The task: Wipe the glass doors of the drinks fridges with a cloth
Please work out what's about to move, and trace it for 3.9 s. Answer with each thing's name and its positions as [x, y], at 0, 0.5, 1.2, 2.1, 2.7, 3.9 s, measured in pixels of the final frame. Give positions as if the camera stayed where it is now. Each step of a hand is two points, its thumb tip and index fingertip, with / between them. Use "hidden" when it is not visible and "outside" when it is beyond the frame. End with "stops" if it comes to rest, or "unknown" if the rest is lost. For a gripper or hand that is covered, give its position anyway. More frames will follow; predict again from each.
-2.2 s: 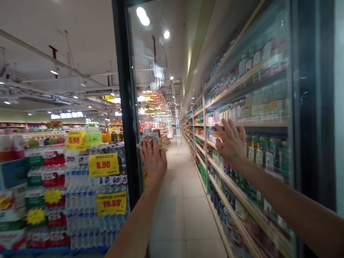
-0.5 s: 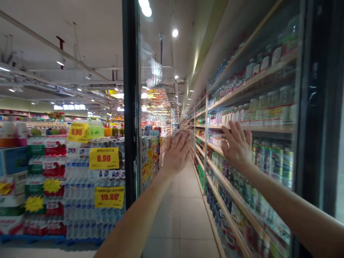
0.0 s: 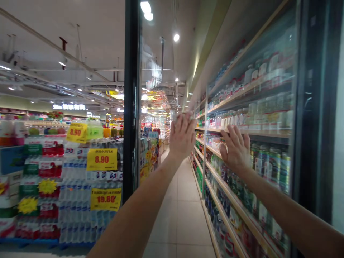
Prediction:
light patterned cleaning cloth: [183, 123] [191, 133] [200, 144] [157, 161] [188, 159] [166, 135]
left hand: [195, 137]/[198, 124] [191, 140]/[198, 130] [199, 147]/[204, 134] [172, 176]/[174, 164] [188, 164]/[193, 152] [183, 150]/[184, 137]

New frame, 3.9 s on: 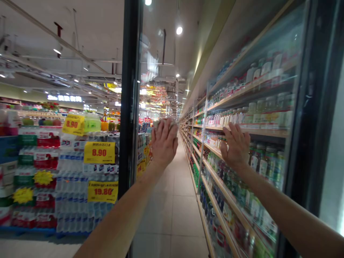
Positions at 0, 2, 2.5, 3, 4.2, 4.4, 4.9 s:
light patterned cleaning cloth: [166, 129] hidden hidden [243, 233] [189, 161] [152, 137] [169, 163]

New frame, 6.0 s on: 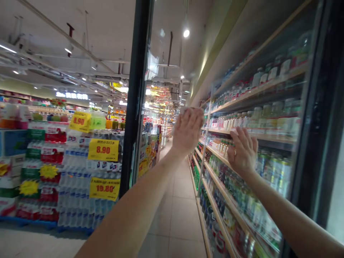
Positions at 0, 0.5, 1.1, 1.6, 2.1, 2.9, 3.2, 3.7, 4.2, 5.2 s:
light patterned cleaning cloth: [192, 119] [212, 129] [193, 118] [168, 118] [184, 141] [190, 148] [181, 142] [186, 167] [164, 138] [195, 157]
left hand: [203, 133]/[205, 119] [214, 140]/[222, 127] [194, 129]/[198, 115] [185, 133]/[182, 118] [185, 148]/[187, 132] [187, 153]/[190, 139] [185, 154]/[188, 139] [180, 170]/[186, 155] [175, 148]/[174, 133] [192, 162]/[196, 147]

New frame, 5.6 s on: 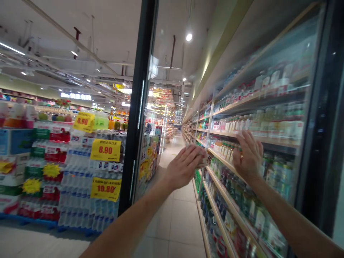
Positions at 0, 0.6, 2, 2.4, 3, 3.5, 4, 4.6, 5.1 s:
light patterned cleaning cloth: [197, 156] [186, 136] [244, 149] [247, 140] [249, 114] [230, 113] [224, 149] [262, 166] [252, 181]
left hand: [192, 161]/[198, 147] [173, 144]/[174, 130] [178, 154]/[174, 137] [178, 154]/[174, 137] [177, 153]/[173, 138] [177, 154]/[173, 138] [177, 155]/[174, 139] [191, 184]/[192, 167] [191, 183]/[192, 166]
right hand: [234, 148]/[235, 135] [179, 154]/[177, 139] [236, 159]/[240, 143] [242, 149]/[245, 134] [231, 124]/[233, 109] [215, 131]/[215, 115] [220, 159]/[219, 144] [240, 173]/[248, 158] [241, 186]/[246, 170]

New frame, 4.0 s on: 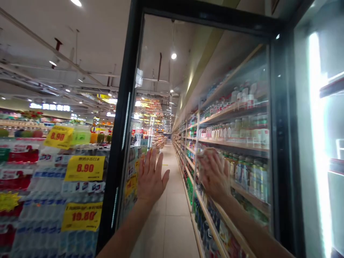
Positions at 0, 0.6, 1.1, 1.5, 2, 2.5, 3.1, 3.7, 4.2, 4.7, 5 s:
light patterned cleaning cloth: [210, 159] [243, 173] [237, 188] [255, 196] [213, 195] [230, 189] [224, 194] [234, 200] [207, 187] [227, 161] [207, 169]
left hand: [167, 168]/[163, 153] [182, 198]/[182, 180] [182, 197]/[181, 179] [181, 197]/[181, 179] [181, 197]/[182, 179] [181, 197]/[181, 180] [181, 197]/[181, 180] [180, 197]/[181, 180] [180, 197]/[181, 180] [164, 189]/[162, 172] [157, 183]/[151, 166]
right hand: [207, 169]/[205, 155] [226, 181]/[231, 166] [229, 194]/[231, 177] [242, 199]/[248, 183] [211, 203]/[210, 187] [212, 201]/[216, 185] [216, 207]/[217, 191] [221, 208]/[223, 192] [209, 194]/[206, 178] [208, 176]/[211, 160] [197, 184]/[195, 169]

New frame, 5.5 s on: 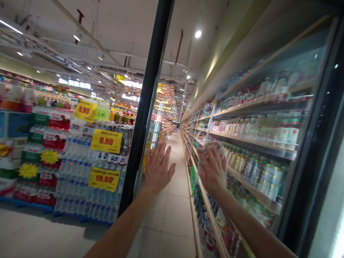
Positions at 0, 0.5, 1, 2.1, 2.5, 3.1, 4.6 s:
light patterned cleaning cloth: [211, 153] [214, 155] [205, 154] [223, 169] [258, 166] [228, 174] [227, 147]
right hand: [205, 167]/[202, 153] [205, 166]/[202, 152] [205, 166]/[202, 152] [222, 175]/[221, 161] [241, 174]/[247, 159] [230, 179]/[230, 165] [211, 166]/[207, 153]

